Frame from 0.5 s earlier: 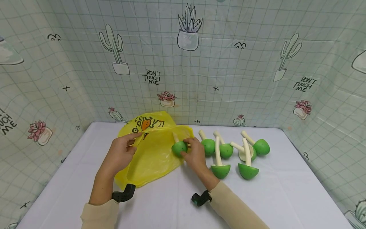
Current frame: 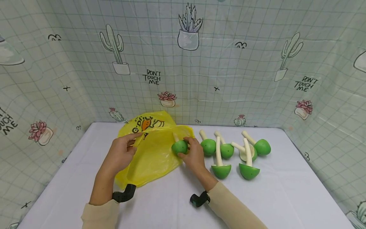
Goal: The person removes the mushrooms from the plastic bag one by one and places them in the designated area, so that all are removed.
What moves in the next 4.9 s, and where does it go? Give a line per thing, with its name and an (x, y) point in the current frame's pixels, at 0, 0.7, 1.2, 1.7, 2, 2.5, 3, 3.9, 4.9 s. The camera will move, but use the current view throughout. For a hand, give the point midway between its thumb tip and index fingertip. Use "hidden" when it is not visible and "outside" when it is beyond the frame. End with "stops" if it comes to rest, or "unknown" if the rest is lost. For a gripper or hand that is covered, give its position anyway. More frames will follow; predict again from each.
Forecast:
green-capped toy mushroom: (179, 146) (180, 147) (180, 151) (191, 155) (208, 153) (242, 154) (263, 157) (268, 164) (267, 167)
right hand: (183, 146) (183, 146) (185, 150) (196, 155) (213, 154) (246, 154) (267, 157) (272, 163) (270, 165)

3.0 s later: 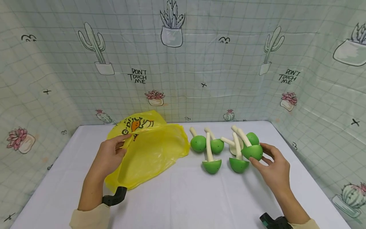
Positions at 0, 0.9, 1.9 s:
green-capped toy mushroom: (251, 151) (256, 157) (256, 160)
right hand: (255, 151) (260, 155) (259, 158)

